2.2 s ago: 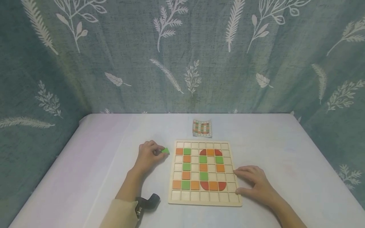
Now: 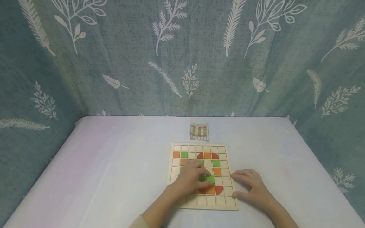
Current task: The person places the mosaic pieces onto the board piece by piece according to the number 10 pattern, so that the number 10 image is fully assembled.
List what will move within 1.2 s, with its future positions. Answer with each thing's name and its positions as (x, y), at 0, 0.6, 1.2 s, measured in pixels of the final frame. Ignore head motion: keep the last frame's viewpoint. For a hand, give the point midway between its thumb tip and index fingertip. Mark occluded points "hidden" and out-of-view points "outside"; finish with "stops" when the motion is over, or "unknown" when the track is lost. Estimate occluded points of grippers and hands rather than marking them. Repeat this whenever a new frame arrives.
green square mosaic tile: (210, 179) (220, 181) (220, 181)
left hand: (207, 180) (216, 180) (214, 178)

